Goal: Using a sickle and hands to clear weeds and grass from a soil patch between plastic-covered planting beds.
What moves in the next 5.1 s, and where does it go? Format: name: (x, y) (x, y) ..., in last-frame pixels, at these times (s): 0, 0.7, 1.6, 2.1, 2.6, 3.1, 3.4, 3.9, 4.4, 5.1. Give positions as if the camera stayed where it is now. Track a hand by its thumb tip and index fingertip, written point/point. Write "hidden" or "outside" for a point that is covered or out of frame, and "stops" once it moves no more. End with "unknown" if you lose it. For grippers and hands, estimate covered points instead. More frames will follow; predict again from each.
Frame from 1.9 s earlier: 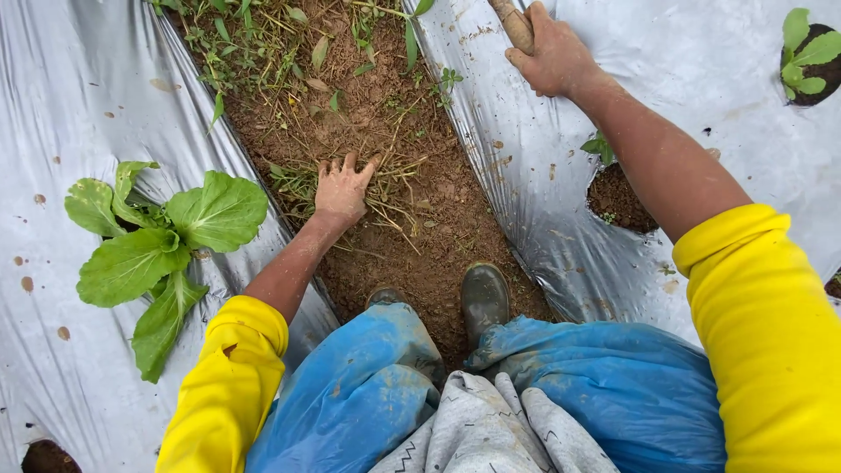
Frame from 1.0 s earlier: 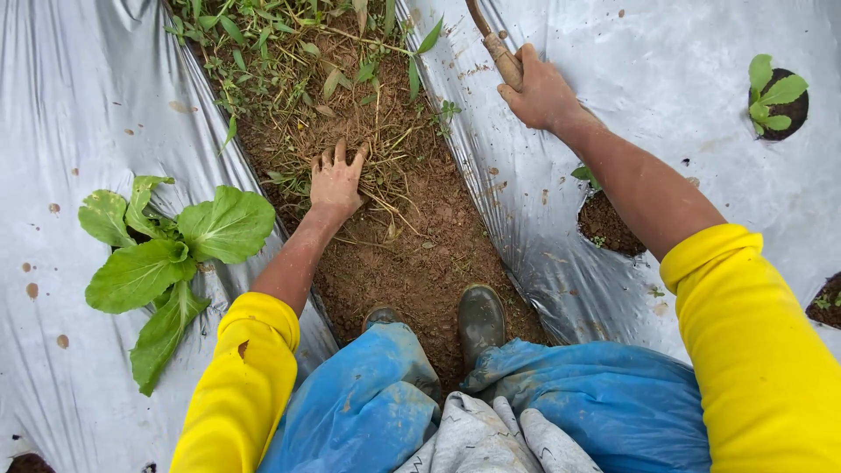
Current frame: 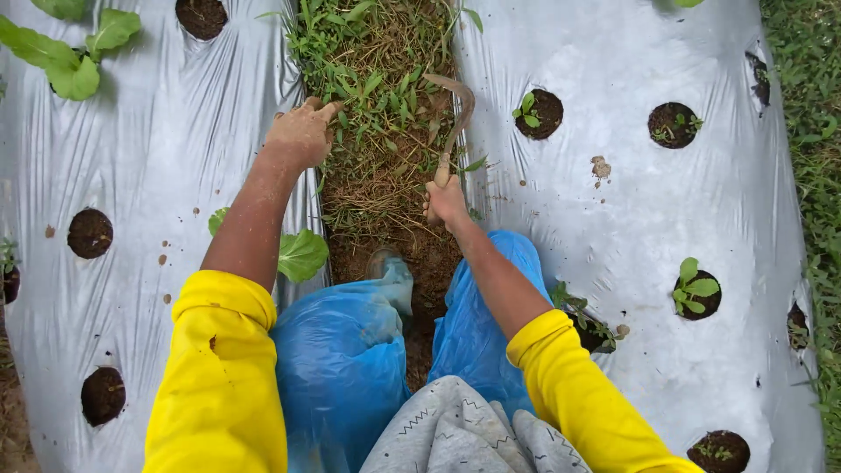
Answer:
sickle with wooden handle: (455, 134) (440, 160) (420, 142) (411, 151) (442, 126) (474, 109) (418, 160) (415, 160) (412, 164) (411, 166)
left hand: (327, 133)/(338, 107) (255, 182)/(250, 160) (260, 183)/(241, 158) (257, 185)/(238, 159) (257, 187)/(237, 162) stops
right hand: (431, 185)/(437, 182) (422, 213)/(438, 212) (420, 192)/(427, 194) (410, 199)/(419, 193) (420, 178)/(438, 167) (436, 155)/(459, 149) (419, 206)/(430, 198) (417, 213)/(428, 201) stops

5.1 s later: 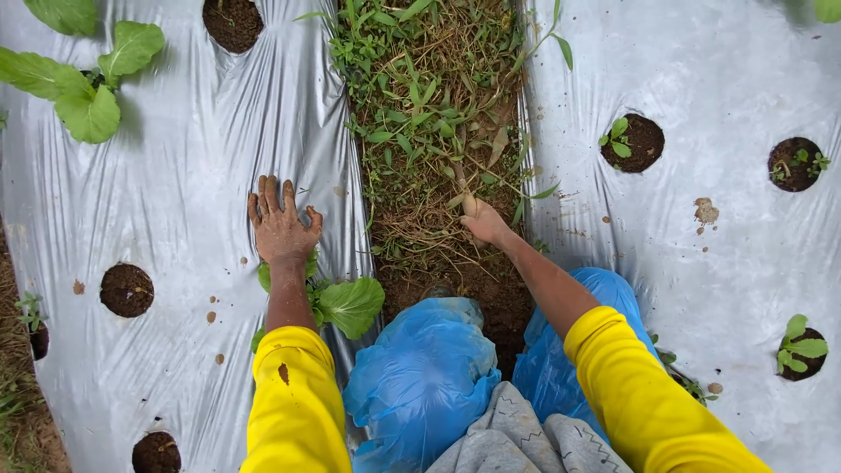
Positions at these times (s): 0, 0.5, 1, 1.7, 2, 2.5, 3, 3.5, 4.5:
sickle with wooden handle: (459, 168) (477, 148) (459, 164) (455, 165) (528, 116) (511, 101) (458, 161) (442, 151) (513, 98)
right hand: (462, 216)/(469, 205) (472, 191)/(473, 196) (458, 204)/(474, 193) (457, 195)/(463, 208) (495, 154)/(511, 161) (488, 154)/(502, 155) (463, 193)/(472, 199) (454, 194)/(460, 204) (491, 147)/(503, 147)

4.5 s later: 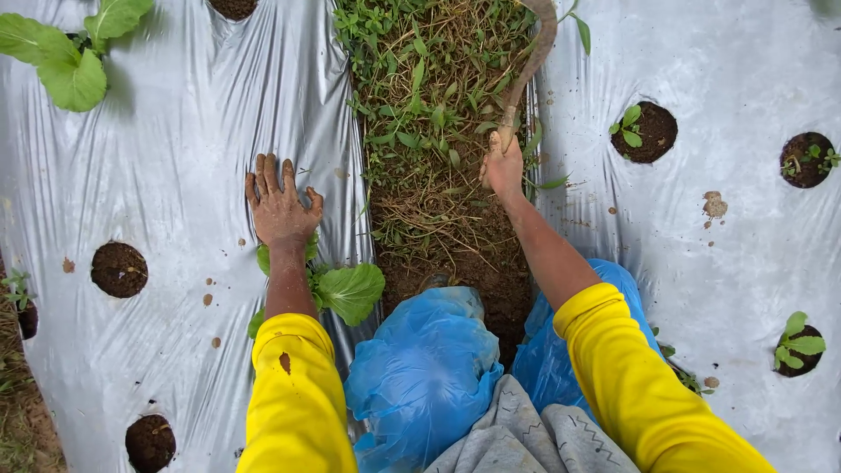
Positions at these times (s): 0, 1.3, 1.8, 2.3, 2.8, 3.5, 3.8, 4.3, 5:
sickle with wooden handle: (519, 84) (462, 139) (522, 98) (525, 83) (494, 106) (530, 110) (452, 153) (448, 166) (468, 126)
right hand: (495, 134)/(507, 135) (458, 188)/(464, 195) (488, 147)/(486, 149) (494, 138)/(493, 141) (478, 157)/(497, 155) (496, 151)/(491, 154) (461, 200)/(472, 203) (463, 212)/(471, 216) (472, 178)/(478, 181)

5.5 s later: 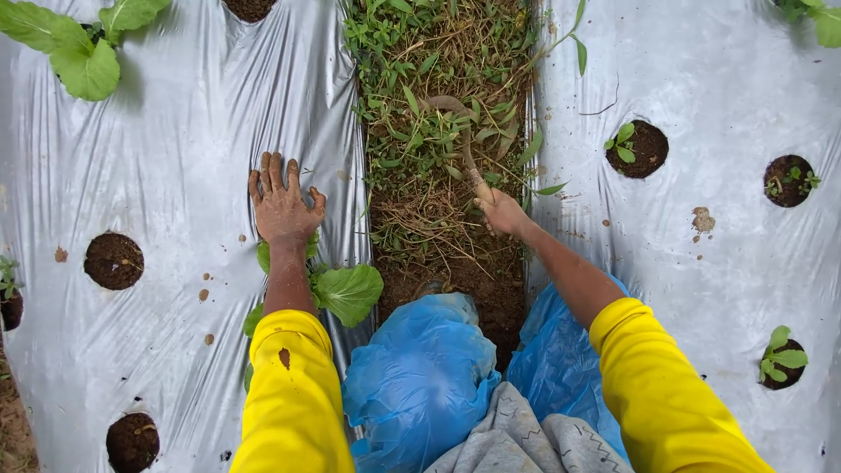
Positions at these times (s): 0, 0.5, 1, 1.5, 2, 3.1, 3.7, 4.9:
sickle with wooden handle: (467, 152) (464, 167) (460, 175) (456, 182) (454, 186) (501, 148) (473, 169) (536, 158)
right hand: (477, 200)/(482, 205) (480, 219)/(482, 218) (471, 232)/(475, 226) (461, 233)/(464, 229) (461, 235)/(465, 225) (474, 201)/(478, 194) (457, 224)/(464, 216) (489, 206)/(508, 199)

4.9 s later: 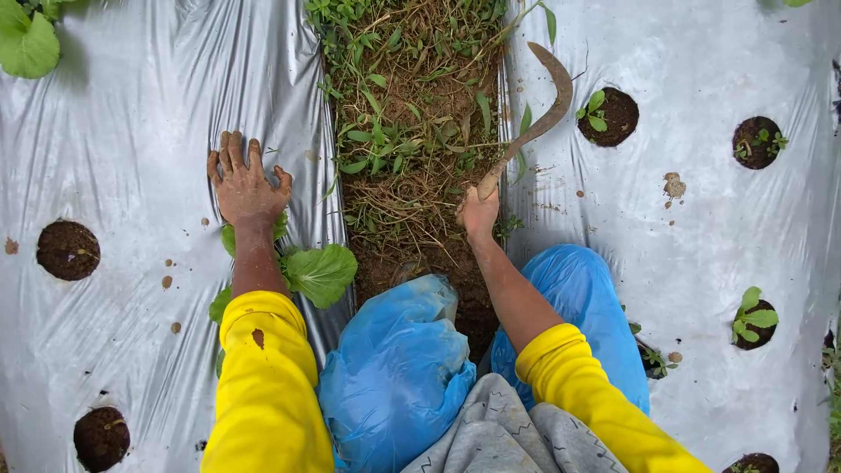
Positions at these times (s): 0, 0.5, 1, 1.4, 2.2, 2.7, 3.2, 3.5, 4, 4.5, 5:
sickle with wooden handle: (522, 139) (459, 182) (432, 201) (491, 85) (495, 83) (452, 171) (500, 190) (510, 192) (505, 200) (489, 188) (477, 191)
left hand: (277, 173)/(254, 145) (274, 175)/(251, 144) (282, 173)/(261, 144) (282, 171)/(261, 143) (289, 167)/(267, 139) (278, 169)/(251, 129) (482, 169)/(487, 138) (492, 220)/(529, 196) (509, 239)/(552, 220) (497, 212)/(537, 185) (491, 203)/(524, 162)
right hand: (474, 188)/(494, 182) (452, 239)/(458, 233) (455, 235)/(459, 221) (478, 156)/(496, 140) (484, 152)/(492, 141) (463, 230)/(482, 203) (481, 253)/(462, 250) (483, 253)/(477, 226) (505, 262)/(477, 244) (483, 263)/(464, 243) (469, 273)/(460, 239)

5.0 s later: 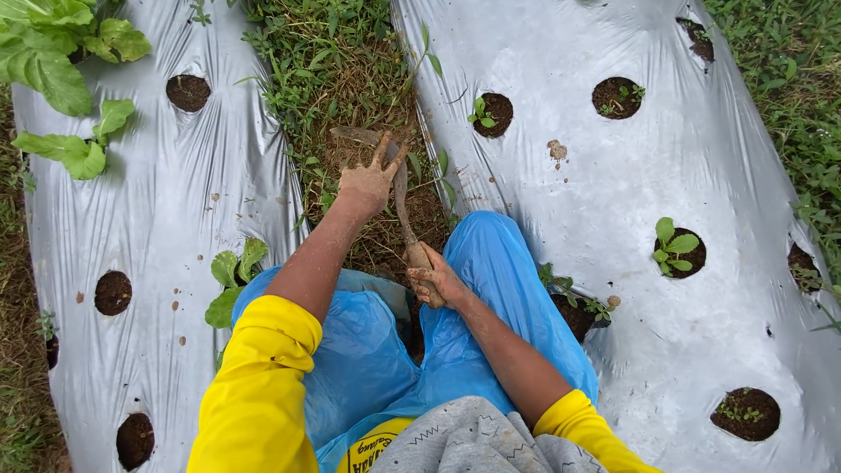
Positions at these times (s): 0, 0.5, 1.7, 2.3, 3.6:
sickle with wooden handle: (401, 204) (402, 206) (423, 190) (407, 185) (418, 230)
bunch of cut weeds and grass: (328, 204) (328, 204) (328, 204) (350, 206) (379, 221)
left hand: (381, 189)/(401, 158) (373, 193)/(391, 154) (316, 151)/(321, 132) (349, 229)/(327, 229) (373, 233)/(347, 237)
right hand: (412, 272)/(404, 249) (418, 273)/(406, 252) (418, 237)/(432, 227) (423, 200)/(431, 187) (444, 232)/(444, 229)

